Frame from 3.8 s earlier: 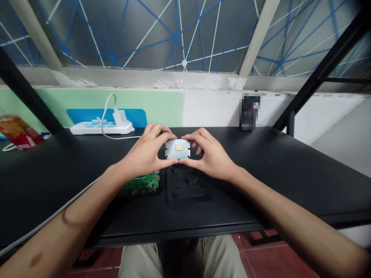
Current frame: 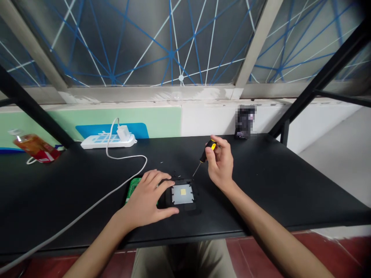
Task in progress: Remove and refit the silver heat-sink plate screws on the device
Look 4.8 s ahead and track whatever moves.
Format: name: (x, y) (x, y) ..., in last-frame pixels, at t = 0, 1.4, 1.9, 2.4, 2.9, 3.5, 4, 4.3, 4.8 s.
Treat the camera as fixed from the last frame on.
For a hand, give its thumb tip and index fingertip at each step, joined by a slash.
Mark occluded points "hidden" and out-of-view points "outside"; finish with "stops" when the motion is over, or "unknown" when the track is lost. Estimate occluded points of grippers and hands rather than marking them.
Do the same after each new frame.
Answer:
black and yellow screwdriver: (205, 156) (201, 157) (201, 159) (201, 159) (202, 159) (201, 160) (201, 161) (209, 162) (209, 165)
left hand: (176, 208)/(174, 186) (174, 198)/(172, 186) (173, 198)/(172, 187) (173, 198)/(172, 187) (173, 197)/(172, 187) (191, 201)/(190, 189) (192, 198)/(190, 189) (190, 194)/(190, 189) (181, 189)/(189, 189)
right hand: (208, 149)/(211, 137) (207, 147)/(209, 140) (206, 147)/(205, 141) (205, 147)/(203, 142) (206, 147)/(204, 141) (205, 148)/(203, 142) (205, 148)/(204, 142) (216, 150)/(216, 144) (218, 155)/(218, 149)

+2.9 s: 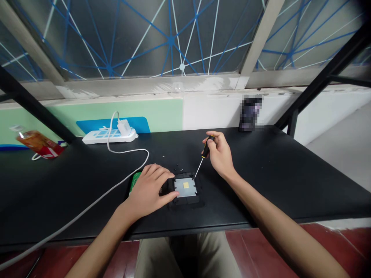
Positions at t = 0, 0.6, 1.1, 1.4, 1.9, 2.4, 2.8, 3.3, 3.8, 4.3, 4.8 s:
black and yellow screwdriver: (205, 152) (204, 153) (204, 154) (212, 155) (212, 158) stops
left hand: (176, 191)/(174, 180) (194, 194)/(193, 182) (195, 191)/(192, 183) (193, 187)/(192, 183) (183, 183)/(191, 182) stops
right hand: (209, 140)/(207, 134) (208, 140)/(206, 135) (208, 141)/(206, 135) (219, 142)/(219, 136) (221, 148)/(222, 141) stops

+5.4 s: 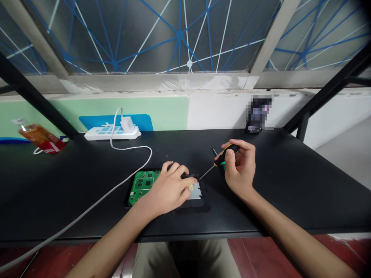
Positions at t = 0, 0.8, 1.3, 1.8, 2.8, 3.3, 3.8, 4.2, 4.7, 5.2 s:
black and yellow screwdriver: (219, 160) (216, 158) (198, 163) (206, 161) (208, 160) (207, 161) (209, 162) (208, 161) (207, 161) (210, 163)
left hand: (186, 185)/(196, 184) (188, 186)/(196, 184) (187, 184)/(189, 174) (181, 221)/(184, 173) (183, 220)/(187, 176) stops
right hand: (228, 151)/(231, 142) (222, 151)/(224, 137) (202, 164)/(193, 150) (212, 157)/(209, 141) (216, 158)/(216, 136) (208, 159)/(209, 142) (204, 160)/(212, 145) (215, 159)/(214, 139) (214, 161)/(211, 143) (203, 162)/(210, 147)

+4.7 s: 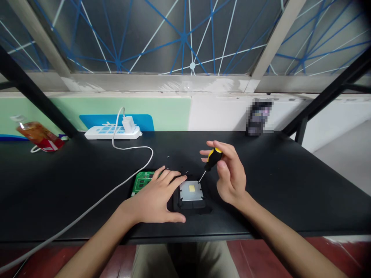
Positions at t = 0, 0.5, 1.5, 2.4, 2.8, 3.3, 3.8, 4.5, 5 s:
right hand: (217, 163)/(215, 144) (206, 163)/(214, 149) (222, 162)/(216, 144) (208, 164)/(214, 148) (219, 163)/(217, 144) (218, 164)/(217, 147) (214, 165)/(220, 152) (211, 165)/(217, 153) (213, 161)/(217, 147)

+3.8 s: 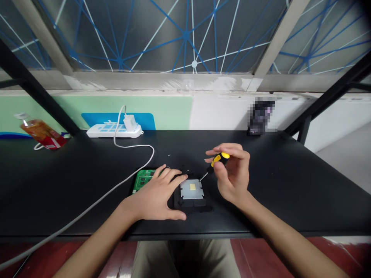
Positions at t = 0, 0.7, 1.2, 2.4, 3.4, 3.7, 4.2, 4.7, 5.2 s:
black and yellow screwdriver: (213, 165) (211, 166) (211, 163) (210, 163) (212, 160) (213, 161) (207, 152) (201, 156) (206, 153)
right hand: (215, 163)/(222, 150) (212, 163)/(218, 152) (214, 160)/(218, 146) (207, 160)/(216, 148) (209, 161)/(218, 142) (214, 159)/(223, 140) (210, 156)/(224, 147) (203, 160)/(214, 151) (209, 154)/(222, 145)

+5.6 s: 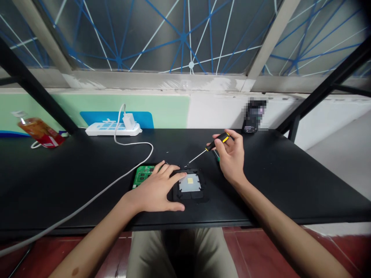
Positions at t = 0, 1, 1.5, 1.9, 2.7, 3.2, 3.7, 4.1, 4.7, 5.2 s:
black and yellow screwdriver: (211, 146) (216, 159) stops
left hand: (184, 210)/(187, 176) (184, 208)/(187, 175) (184, 209)/(186, 175) (184, 209)/(186, 174) (186, 211)/(189, 175) (196, 214)/(200, 188) (195, 213)/(199, 190) (195, 211)/(199, 189) (195, 208)/(198, 189) (196, 206)/(198, 189)
right hand: (216, 141)/(224, 134) (218, 151)/(222, 143) (219, 151)/(223, 143) (220, 150)/(224, 143) (219, 150)/(223, 143) (218, 150)/(222, 144) (219, 150)/(223, 143) (219, 150)/(224, 143) (221, 149)/(227, 142) (221, 152)/(228, 143)

